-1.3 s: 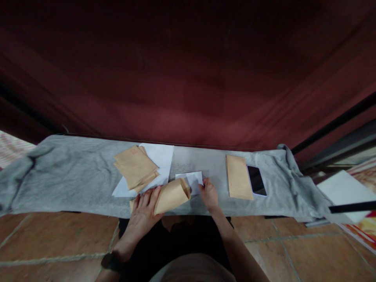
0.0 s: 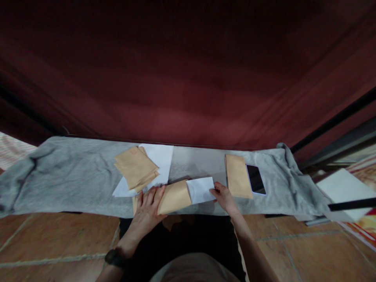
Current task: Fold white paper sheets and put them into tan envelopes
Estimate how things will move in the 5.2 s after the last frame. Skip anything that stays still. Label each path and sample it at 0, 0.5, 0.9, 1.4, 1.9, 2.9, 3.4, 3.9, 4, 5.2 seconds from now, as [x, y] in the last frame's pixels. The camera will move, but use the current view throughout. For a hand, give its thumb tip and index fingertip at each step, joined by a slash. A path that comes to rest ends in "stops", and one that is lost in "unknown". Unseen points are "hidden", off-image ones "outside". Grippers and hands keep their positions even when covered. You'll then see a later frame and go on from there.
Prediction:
tan envelope: [163, 200] [175, 197] [175, 198] [177, 198] [179, 197] [184, 181] [190, 176] stops
left hand: [163, 210]/[163, 187] [176, 208]/[178, 185] [177, 211]/[179, 186] [179, 209]/[181, 185] [179, 208]/[182, 185] [186, 196]/[181, 195] [194, 196]/[190, 188] [183, 190]/[181, 179] [181, 189]/[181, 179] [193, 201]/[198, 194]
right hand: [211, 191]/[212, 193] [204, 196]/[205, 200] [202, 197]/[201, 202] [200, 198]/[200, 198] [201, 196]/[200, 198] [202, 193]/[199, 192] [202, 191]/[201, 192] [205, 190]/[205, 190] [206, 191]/[205, 188] [202, 193]/[198, 188]

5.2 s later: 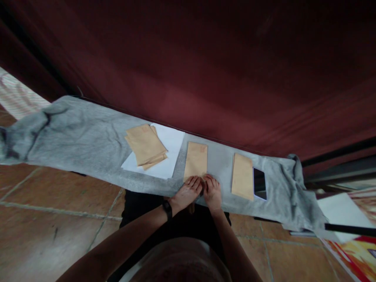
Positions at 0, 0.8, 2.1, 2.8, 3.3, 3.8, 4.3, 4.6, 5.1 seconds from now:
left hand: [196, 190]/[202, 185] [196, 190]/[202, 185] [195, 169]/[199, 161] [202, 158]/[206, 150] [202, 169]/[207, 159] [202, 180]/[205, 174] [198, 190]/[206, 181] stops
right hand: [206, 184]/[203, 179] [206, 186]/[203, 179] [199, 166]/[197, 158] [206, 164]/[203, 158] [206, 162]/[204, 156] [201, 165]/[199, 158] [197, 162]/[195, 153] [195, 158]/[195, 148] [193, 166]/[189, 157]

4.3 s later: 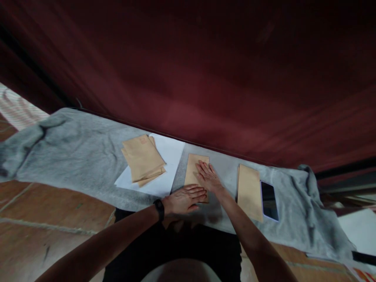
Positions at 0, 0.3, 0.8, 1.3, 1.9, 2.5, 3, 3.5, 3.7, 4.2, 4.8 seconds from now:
left hand: [199, 209]/[208, 198] [198, 207]/[206, 199] [199, 206]/[206, 200] [197, 206]/[205, 200] [197, 205]/[205, 200] [196, 205]/[203, 200] [193, 202]/[197, 202] [186, 202]/[195, 201] [183, 202]/[193, 199] [189, 205]/[194, 201] [191, 208]/[194, 201]
right hand: [198, 175]/[196, 165] [196, 170]/[196, 160] [193, 181]/[189, 170] [194, 177]/[189, 169] [194, 175]/[192, 165] [194, 183]/[190, 173] [194, 192]/[189, 183] [204, 179]/[199, 172] [205, 171]/[204, 163] [201, 181]/[201, 169] [198, 192]/[196, 178]

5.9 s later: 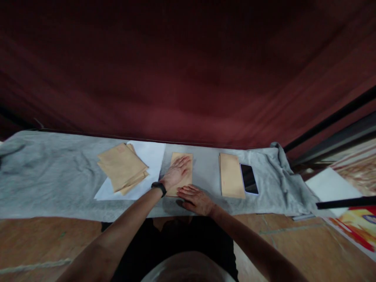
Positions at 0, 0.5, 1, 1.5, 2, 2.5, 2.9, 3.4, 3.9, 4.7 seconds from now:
left hand: [188, 170]/[191, 163] [189, 176]/[191, 167] [188, 185]/[192, 176] [185, 200]/[191, 190] [180, 201]/[185, 195] stops
right hand: [182, 206]/[176, 196] [192, 188]/[183, 189] [198, 178]/[192, 180] [194, 185]/[189, 181] [189, 191]/[184, 181] [185, 194]/[178, 189] [186, 173]/[185, 164] [183, 176]/[183, 165] [182, 186]/[178, 176] [182, 199]/[179, 190]

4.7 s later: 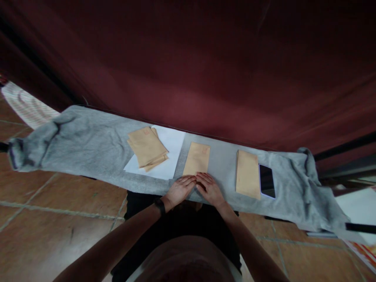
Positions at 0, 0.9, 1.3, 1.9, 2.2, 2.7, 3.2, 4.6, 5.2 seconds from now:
left hand: [192, 188]/[198, 183] [193, 191]/[198, 184] [192, 193]/[197, 182] [196, 188]/[199, 178] [202, 176]/[206, 168] [210, 160]/[211, 151] [206, 163]/[210, 157] [194, 186]/[192, 173] [190, 175]/[187, 162]
right hand: [197, 186]/[194, 177] [201, 182]/[195, 176] [197, 193]/[195, 181] [199, 193]/[198, 182] [199, 193]/[198, 182] [199, 193]/[198, 180] [200, 193]/[198, 180] [200, 193]/[198, 182] [200, 190]/[199, 179]

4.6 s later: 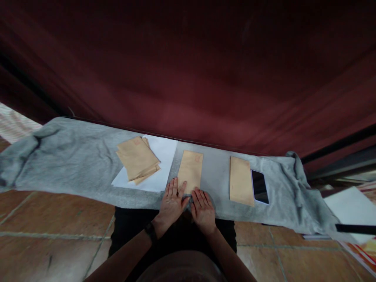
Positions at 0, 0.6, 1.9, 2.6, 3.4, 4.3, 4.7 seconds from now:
left hand: [187, 197]/[185, 183] [183, 186]/[180, 172] [187, 192]/[185, 188] [202, 176]/[204, 166] [204, 171]/[206, 162] [202, 188]/[207, 177] [200, 195]/[206, 184]
right hand: [193, 205]/[191, 193] [194, 201]/[192, 189] [201, 201]/[198, 191] [198, 203]/[196, 190] [198, 203]/[196, 190] [203, 203]/[199, 191] [203, 201]/[202, 188]

